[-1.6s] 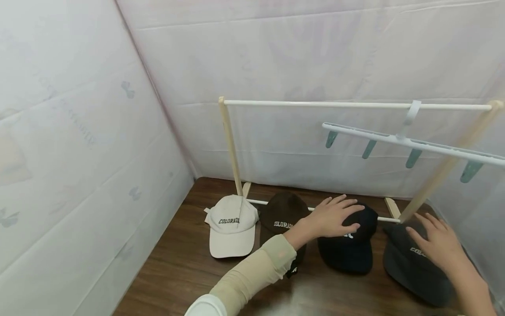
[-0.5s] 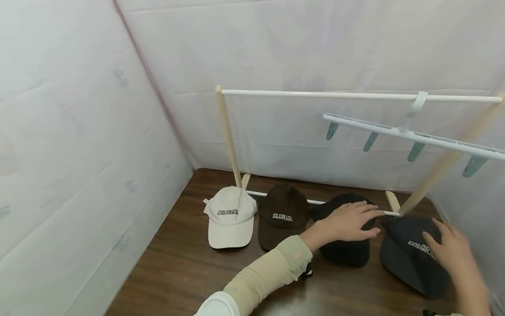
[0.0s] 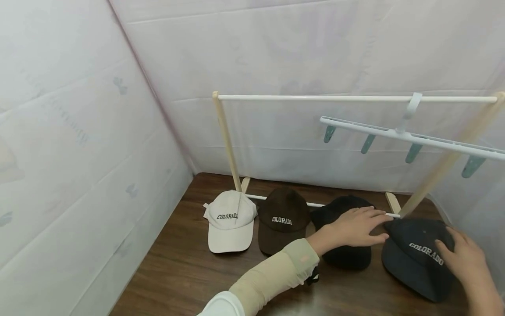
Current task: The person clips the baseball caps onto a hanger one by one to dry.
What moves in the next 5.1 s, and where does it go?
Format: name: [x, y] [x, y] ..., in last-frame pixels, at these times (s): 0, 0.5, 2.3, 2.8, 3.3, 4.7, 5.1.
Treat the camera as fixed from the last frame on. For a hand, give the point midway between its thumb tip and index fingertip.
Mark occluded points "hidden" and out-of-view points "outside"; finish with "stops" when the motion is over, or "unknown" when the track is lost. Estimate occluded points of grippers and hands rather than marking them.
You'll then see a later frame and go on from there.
dark gray COLORADO baseball cap: [419, 256] [419, 256] [418, 257] [415, 258] [413, 260] [410, 259] [408, 258]
left hand: [387, 229] [394, 235] [395, 226] [393, 224] [403, 224] [400, 222] [398, 220]

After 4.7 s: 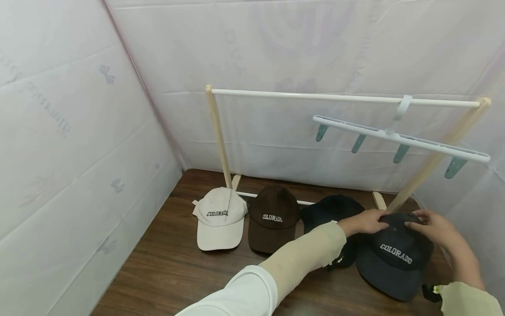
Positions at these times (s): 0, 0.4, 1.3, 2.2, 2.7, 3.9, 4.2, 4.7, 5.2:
dark gray COLORADO baseball cap: [395, 255] [394, 255] [392, 257] [395, 250] [400, 248] [403, 234] [404, 228] [402, 221] [400, 216]
left hand: [386, 220] [384, 218] [392, 222] [396, 215] [397, 213] [396, 200] [398, 193] [401, 186] [405, 182]
right hand: [407, 218] [404, 217] [398, 222] [403, 218] [406, 214] [408, 199] [410, 193] [411, 187] [413, 184]

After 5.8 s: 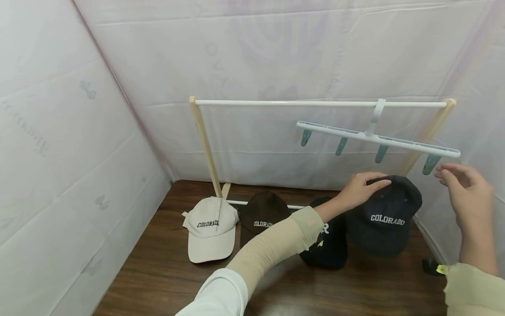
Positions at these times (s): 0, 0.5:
right hand: [439, 167] [428, 155]

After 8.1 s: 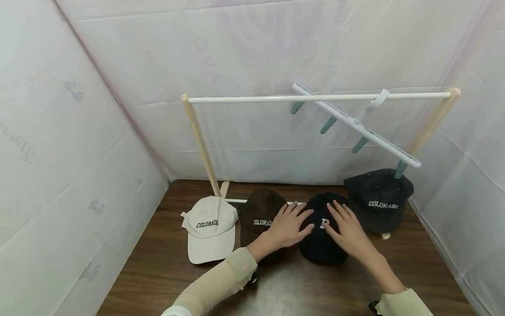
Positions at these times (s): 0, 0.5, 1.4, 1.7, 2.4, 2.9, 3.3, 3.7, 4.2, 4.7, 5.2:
left hand: [308, 219] [306, 217] [308, 212] [306, 209] [308, 205] [309, 203] [310, 200] stops
right hand: [320, 216] [319, 216] [330, 211] [333, 207] [331, 204] [325, 196] [324, 192] [327, 192] [329, 194] stops

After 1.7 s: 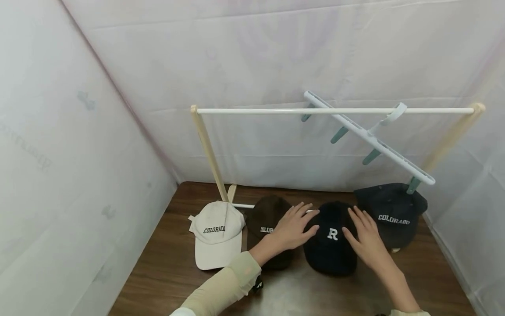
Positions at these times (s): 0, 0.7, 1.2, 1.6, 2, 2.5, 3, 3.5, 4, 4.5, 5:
left hand: [314, 219] [316, 215] [316, 213] [318, 209] [320, 207] stops
right hand: [341, 219] [339, 215] [334, 206] [332, 201] [335, 201] [337, 203] [338, 205] [337, 207] [336, 208] [337, 207] [338, 204]

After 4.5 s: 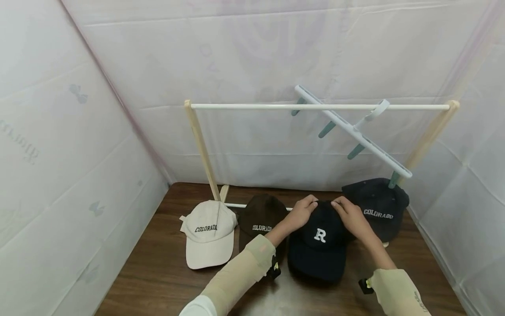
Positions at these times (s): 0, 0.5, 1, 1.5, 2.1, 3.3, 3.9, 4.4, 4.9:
black baseball cap with white R: [318, 241] [318, 238] [320, 238] [322, 239] [322, 235] [321, 226] [318, 219] [319, 215] hidden
left hand: [313, 204] [313, 200] [316, 199] [319, 204] [320, 196] [320, 189] [323, 184] [325, 180] unknown
right hand: [328, 203] [328, 199] [327, 200] [327, 202] [330, 196] [330, 189] [333, 186] [336, 182] unknown

